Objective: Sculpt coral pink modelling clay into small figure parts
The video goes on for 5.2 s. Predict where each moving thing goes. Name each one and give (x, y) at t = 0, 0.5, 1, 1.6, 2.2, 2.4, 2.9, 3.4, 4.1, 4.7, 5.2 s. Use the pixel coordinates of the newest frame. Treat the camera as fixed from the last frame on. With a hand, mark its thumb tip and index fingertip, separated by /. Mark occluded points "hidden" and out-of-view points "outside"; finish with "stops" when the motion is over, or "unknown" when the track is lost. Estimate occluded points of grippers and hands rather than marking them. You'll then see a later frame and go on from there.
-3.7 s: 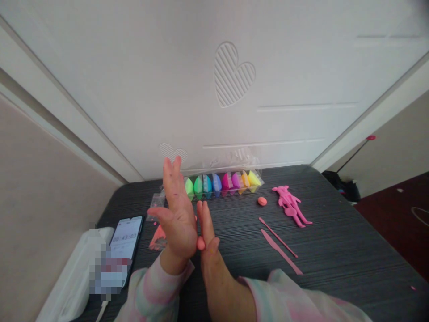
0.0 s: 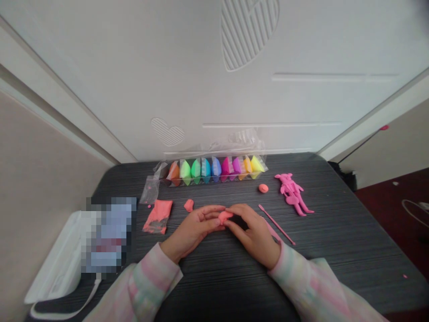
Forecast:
coral clay ball with small ears: (263, 188) (263, 188) (263, 188) (263, 188) (263, 188) (263, 188) (263, 188) (263, 188) (261, 192) (287, 179) (268, 189)
left hand: (223, 222)/(225, 209) (224, 225)/(224, 207) (223, 219)/(223, 211) (224, 220)/(223, 209) (225, 226)/(227, 216) (224, 226)/(225, 222) stops
right hand: (227, 221)/(224, 215) (222, 226)/(222, 214) (225, 226)/(221, 215) (228, 221)/(221, 215) (226, 223)/(221, 217) (226, 224)/(222, 221) (226, 225)/(220, 219) (260, 193)/(267, 181) (260, 194)/(262, 182) (285, 181)/(287, 174) (269, 192)/(268, 179)

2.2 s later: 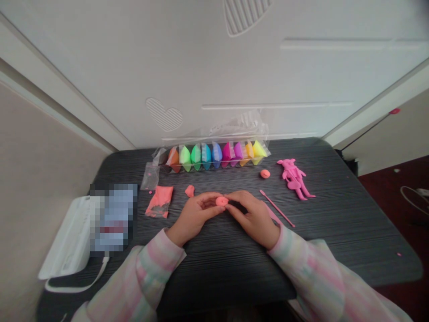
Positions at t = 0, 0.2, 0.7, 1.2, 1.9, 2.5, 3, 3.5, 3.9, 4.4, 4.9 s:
coral clay ball with small ears: (265, 174) (265, 174) (265, 174) (265, 174) (262, 176) (290, 163) (269, 175) (268, 175) stops
right hand: (227, 207)/(222, 201) (227, 207)/(222, 205) (227, 208)/(221, 203) (261, 178)/(269, 166) (262, 179)/(264, 166) (287, 165)/(289, 158) (271, 177)/(270, 164) (268, 176)/(269, 167) (266, 178)/(268, 162) (265, 178)/(265, 164) (263, 179)/(264, 164)

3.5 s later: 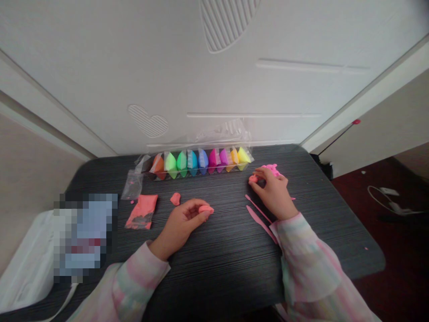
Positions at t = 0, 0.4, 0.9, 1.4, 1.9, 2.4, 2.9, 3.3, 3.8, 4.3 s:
right hand: (253, 181)/(253, 172) (251, 183)/(252, 168) (250, 183)/(250, 169) (249, 184)/(249, 170) (247, 182)/(246, 178) (245, 182)/(243, 179) (245, 183)/(243, 179) (244, 185)/(245, 177) (247, 182)/(246, 179) (246, 183)/(246, 181)

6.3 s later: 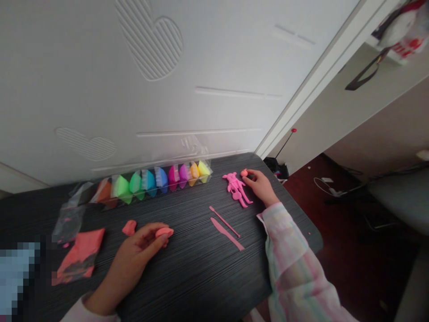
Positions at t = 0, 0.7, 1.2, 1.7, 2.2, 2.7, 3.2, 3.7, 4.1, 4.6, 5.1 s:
coral clay ball with small ears: (245, 173) (246, 173) (246, 174) (247, 173) (235, 179) (196, 229) (197, 220) (194, 218) (192, 222) (172, 241) (180, 234)
thin pink sculpting stick: (225, 222) (225, 222) (225, 222) (225, 222) (225, 222) (225, 222) (225, 222) (225, 222) (225, 222) (225, 222) (219, 210)
left hand: (170, 234)/(169, 231) (170, 234)/(169, 231) (170, 234)/(169, 231) (170, 234)/(170, 231) (170, 233)/(171, 231) (174, 237)/(174, 234) (174, 238)/(174, 234) (171, 235)/(174, 228) (168, 236)/(171, 221) (173, 241)/(175, 234) (178, 237)/(181, 224)
right hand: (244, 177)/(245, 172) (244, 178)/(247, 174) (248, 177)/(249, 172) (250, 174)/(251, 170) (232, 181)/(234, 179) (190, 247)/(198, 227) (196, 231)/(196, 216) (193, 227)/(194, 215) (190, 231)/(193, 218) (216, 204)/(215, 198) (225, 211)/(227, 216)

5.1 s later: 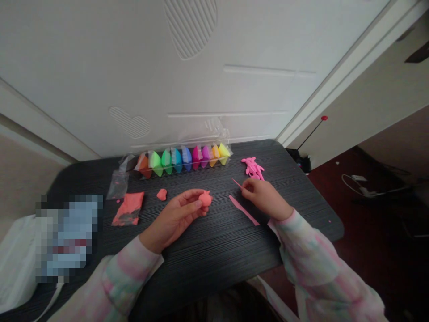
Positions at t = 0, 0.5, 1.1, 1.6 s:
coral clay ball with small ears: (205, 199) (202, 162) (189, 171) (127, 134)
thin pink sculpting stick: (239, 185) (234, 189) (220, 189) (220, 189)
left hand: (204, 201)/(205, 192) (195, 162)/(203, 154) (183, 174)/(193, 155) (119, 140)/(125, 110)
right hand: (243, 189)/(244, 194) (238, 194)/(238, 195) (253, 220)/(251, 225) (283, 130)/(278, 116)

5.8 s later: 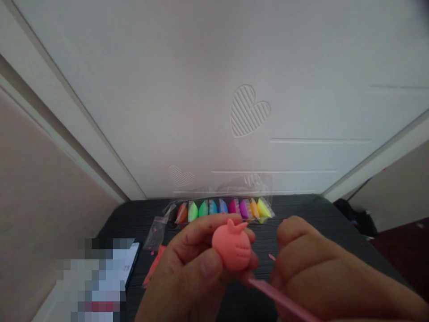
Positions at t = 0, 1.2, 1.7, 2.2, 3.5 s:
coral clay ball with small ears: (232, 246) (212, 193) (214, 196) (209, 203) (287, 248)
pink plastic sculpting knife: (285, 301) hidden (372, 227) (339, 263) (272, 310)
left hand: (238, 246)/(236, 217) (206, 197)/(208, 186) (207, 199)/(210, 186) (201, 201)/(207, 189) (292, 252)/(285, 240)

